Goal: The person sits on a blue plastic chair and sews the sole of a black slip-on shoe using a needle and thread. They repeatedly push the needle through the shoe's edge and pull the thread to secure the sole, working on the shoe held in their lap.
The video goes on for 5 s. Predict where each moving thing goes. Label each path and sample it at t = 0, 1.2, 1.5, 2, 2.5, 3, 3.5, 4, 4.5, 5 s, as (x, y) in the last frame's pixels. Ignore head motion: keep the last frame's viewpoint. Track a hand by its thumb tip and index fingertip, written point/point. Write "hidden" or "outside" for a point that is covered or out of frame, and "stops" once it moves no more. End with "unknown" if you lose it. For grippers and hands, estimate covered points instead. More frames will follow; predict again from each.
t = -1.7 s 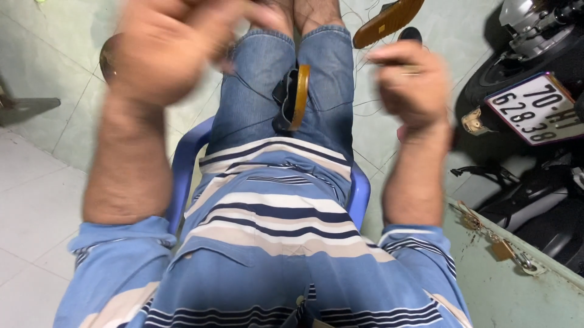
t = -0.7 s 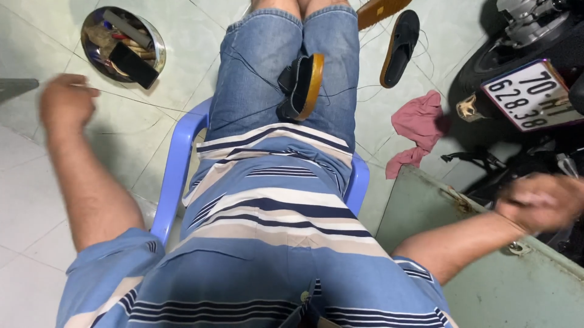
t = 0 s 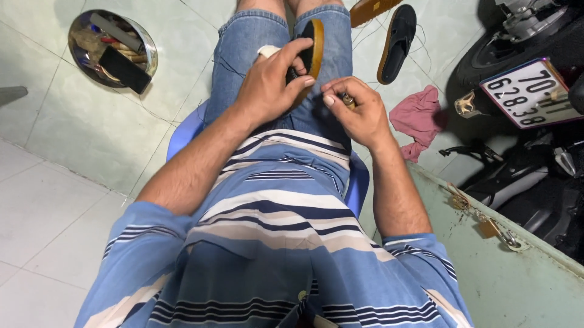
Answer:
black slip-on shoe with tan sole: (308, 60) (300, 63) (302, 60) (316, 54) (313, 57) (319, 60) (319, 67) (302, 70) (295, 70) (294, 72)
sewing awl with wooden handle: (347, 98) (329, 71) (332, 71) (354, 72) (342, 74) (344, 78) (382, 73) (346, 75) (432, 64) (509, 55)
long black thread: (321, 93) (232, 51) (232, 51) (232, 51) (241, 55) (320, 59) (351, 67) (321, 75) (326, 50) (315, 73)
left hand: (309, 84)/(309, 46) (299, 87)/(299, 66) (306, 79)/(306, 72) (331, 75)/(333, 71) (315, 78)/(317, 77) (321, 71)/(327, 65) (318, 65)/(337, 52) (295, 88)/(305, 39) (283, 46)/(289, 48) (279, 89)/(283, 94)
right hand: (328, 98)/(329, 100) (328, 79)/(317, 67) (333, 77)/(319, 68) (354, 73)/(340, 65) (337, 76)/(330, 68) (336, 83)/(331, 75) (390, 88)/(373, 65) (328, 78)/(327, 83) (369, 47)/(366, 48) (502, 36)/(517, 19)

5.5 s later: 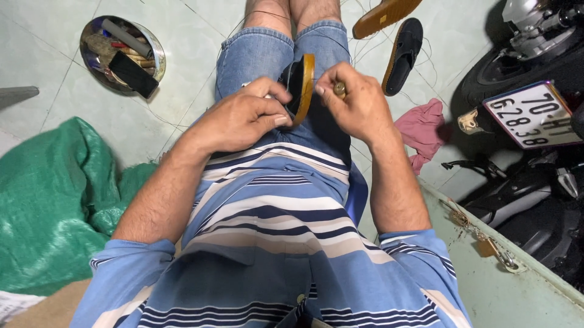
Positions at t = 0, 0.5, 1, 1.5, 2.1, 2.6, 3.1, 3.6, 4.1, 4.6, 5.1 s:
black slip-on shoe with tan sole: (298, 89) (306, 88) (303, 88) (295, 89) (305, 80) (315, 76) (317, 82) (321, 74) (317, 90) (303, 92) (300, 91)
sewing awl with wooden handle: (339, 88) (349, 98) (355, 104) (364, 94) (337, 93) (350, 93) (348, 98) (345, 101) (343, 103) (354, 93) (344, 97)
long black thread: (312, 90) (320, 98) (323, 101) (262, 81) (238, 70) (238, 70) (238, 70) (323, 92) (313, 91) (323, 91) (314, 94)
left hand: (281, 120)/(287, 123) (303, 109)/(306, 84) (303, 105)/(309, 78) (162, 27)/(150, 12) (307, 98)/(308, 91) (328, 97)/(329, 87) (324, 101)/(329, 91) (317, 103)/(322, 103) (312, 90)/(339, 72) (299, 83)/(317, 63) (286, 106)/(298, 65)
right hand: (319, 88)/(322, 86) (327, 97)/(324, 95) (331, 104)/(333, 108) (352, 105)/(345, 82) (343, 97)/(322, 83) (346, 89)/(340, 81) (343, 95)/(343, 87) (340, 104)/(332, 89) (352, 115)/(339, 91) (332, 91)/(334, 94) (323, 95)/(322, 102)

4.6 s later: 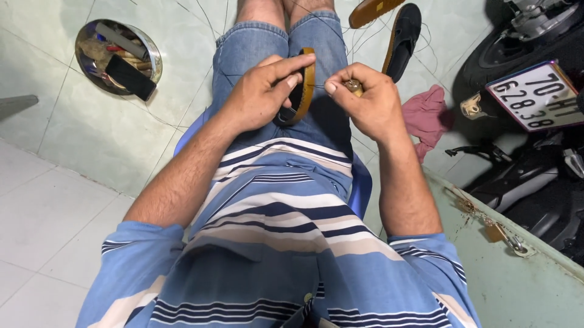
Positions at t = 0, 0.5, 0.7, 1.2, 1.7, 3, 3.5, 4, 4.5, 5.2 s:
sewing awl with wooden handle: (351, 87) (341, 91) (333, 93) (401, 67) (566, 83) (346, 84) (346, 99) (343, 107) (366, 88) (335, 103)
long black thread: (319, 87) (311, 90) (290, 94) (316, 83) (333, 87) (313, 83) (325, 101) (326, 104) (332, 97) (236, 95)
left hand: (295, 80)/(311, 58) (283, 103)/(293, 61) (276, 109)/(284, 65) (265, 74)/(270, 68) (257, 89)/(262, 79) (299, 81)/(303, 72) (309, 114)/(309, 73) (310, 117)/(315, 79) (308, 101)/(306, 108) (304, 114)/(305, 98)
right hand: (329, 86)/(331, 89) (319, 91)/(320, 97) (310, 94)/(303, 92) (412, 43)/(412, 42) outside/(582, 64) (321, 88)/(321, 83) (323, 97)/(324, 95) (324, 103)/(326, 104) (343, 89)/(338, 77) (336, 112)/(326, 103)

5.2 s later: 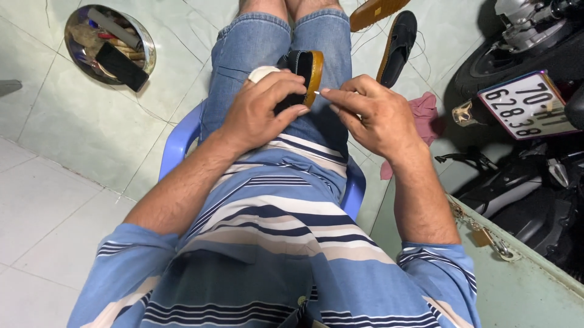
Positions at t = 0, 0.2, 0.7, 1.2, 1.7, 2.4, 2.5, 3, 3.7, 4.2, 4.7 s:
black slip-on shoe with tan sole: (305, 78) (305, 75) (312, 71) (314, 68) (313, 79) (317, 76) (317, 80) (312, 77) (302, 74) (298, 83) (296, 81)
sewing awl with wooden handle: (336, 97) (339, 97) (348, 98) (355, 94) (346, 93) (349, 97) (378, 92) (361, 93) (322, 104) (335, 109) (348, 115)
long black thread: (233, 73) (233, 73) (233, 73) (233, 73) (307, 95) (323, 82) (357, 86) (337, 84) (300, 96) (343, 97) (305, 105)
left hand: (304, 108)/(306, 90) (308, 98)/(308, 92) (323, 95)/(324, 91) (330, 89)/(333, 85) (289, 99)/(283, 97) (321, 86)/(343, 70) (325, 83)/(348, 69) (307, 89)/(329, 66) (297, 104)/(306, 61) (283, 88)/(290, 83) (279, 102)/(289, 99)
right hand: (336, 106)/(327, 96) (335, 103)/(323, 95) (350, 106)/(334, 91) (351, 88)/(343, 84) (344, 95)/(337, 86) (347, 115)/(333, 83) (386, 109)/(369, 83) (336, 86)/(336, 87) (301, 100)/(297, 89) outside (322, 120)/(318, 102)

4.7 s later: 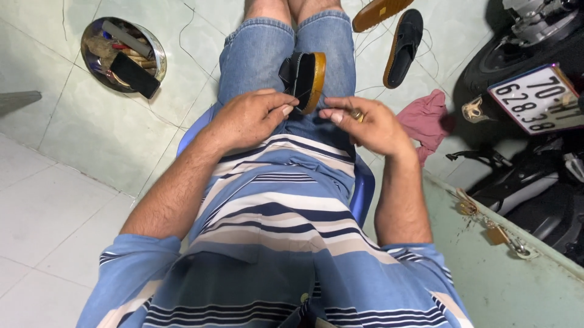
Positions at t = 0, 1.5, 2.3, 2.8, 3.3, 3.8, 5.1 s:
black slip-on shoe with tan sole: (303, 83) (311, 81) (301, 86) (309, 75) (318, 70) (318, 71) (320, 84)
sewing awl with wooden handle: (355, 114) (363, 100) (339, 98) (346, 91) (360, 90) (356, 91) (375, 105)
long black thread: (312, 106) (328, 100) (270, 89) (250, 79) (250, 79) (250, 79) (346, 90)
left hand: (287, 104)/(296, 100) (312, 103)/(313, 74) (232, 81)/(251, 40) (318, 92)/(320, 86) (340, 89)/(338, 86) (331, 94)/(333, 87) (319, 75)/(339, 61)
right hand: (330, 120)/(325, 103) (332, 106)/(334, 99) (342, 107)/(324, 88) (346, 97)/(331, 87) (363, 90)/(348, 80) (351, 88)/(345, 79) (344, 112)/(354, 68)

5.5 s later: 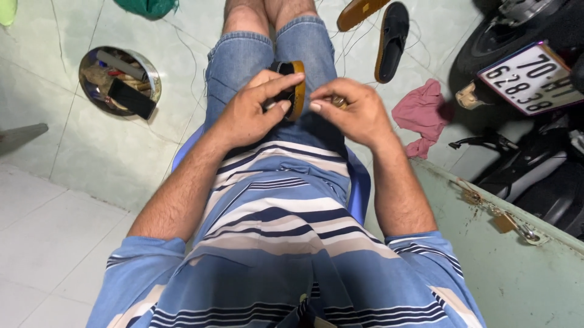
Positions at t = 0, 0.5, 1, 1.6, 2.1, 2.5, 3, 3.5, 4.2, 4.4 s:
black slip-on shoe with tan sole: (289, 89) (287, 89) (286, 97) (284, 96) (283, 96) (281, 98) (283, 99) (289, 98) (280, 98) (280, 98)
sewing awl with wooden handle: (338, 100) (330, 103) (328, 121) (310, 110) (323, 108) (332, 106) (336, 106) (345, 107) (368, 84) (369, 85)
long black thread: (308, 100) (304, 101) (298, 120) (276, 110) (331, 107) (296, 111) (291, 111) (313, 106) (257, 94) (256, 96)
left hand: (286, 104)/(301, 74) (291, 111)/(298, 79) (287, 122)/(297, 95) (267, 104)/(270, 75) (270, 114)/(278, 112) (270, 127)/(279, 127) (194, 193)/(210, 198) (294, 117)/(296, 97) (194, 66)/(204, 68) (112, 52)/(94, 38)
right hand: (310, 106)/(310, 95) (309, 102)/(309, 103) (302, 125)/(304, 130) (293, 109)/(290, 103) unknown

